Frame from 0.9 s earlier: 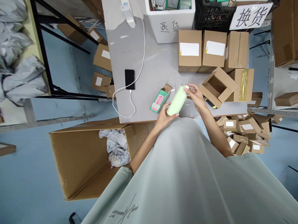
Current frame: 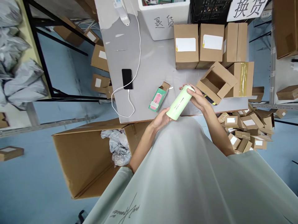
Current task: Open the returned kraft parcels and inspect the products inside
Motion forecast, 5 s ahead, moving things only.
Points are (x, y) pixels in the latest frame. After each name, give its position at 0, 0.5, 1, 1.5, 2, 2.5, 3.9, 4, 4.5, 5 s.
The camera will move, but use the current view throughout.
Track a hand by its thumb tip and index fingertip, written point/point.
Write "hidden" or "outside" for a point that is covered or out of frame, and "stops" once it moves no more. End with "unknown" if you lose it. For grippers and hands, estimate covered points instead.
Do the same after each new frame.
light green bottle: (180, 103) (178, 102) (175, 105) (175, 105) (180, 101) (188, 93) (191, 93) (190, 95) (185, 96) (184, 95)
green and pink product box: (159, 98) (159, 98) (159, 98) (159, 98) (159, 98) (161, 99) (166, 105) (167, 106) (174, 105) (174, 105)
left hand: (171, 107)/(178, 107) (176, 115)/(176, 106) (164, 113)/(178, 113) (179, 117)/(175, 107) (165, 102)/(169, 102) (159, 112)/(153, 104) (159, 116)/(159, 104) (160, 117)/(160, 105) (170, 117)/(168, 106) (169, 117)/(168, 106)
right hand: (186, 89)/(183, 87) (186, 90)/(182, 87) (185, 92)/(180, 84) (176, 101)/(178, 91) (186, 88)/(185, 90) (198, 85)/(196, 90) (201, 86)/(201, 83) (200, 88)/(200, 84) (187, 95)/(190, 89) (185, 97)/(191, 94)

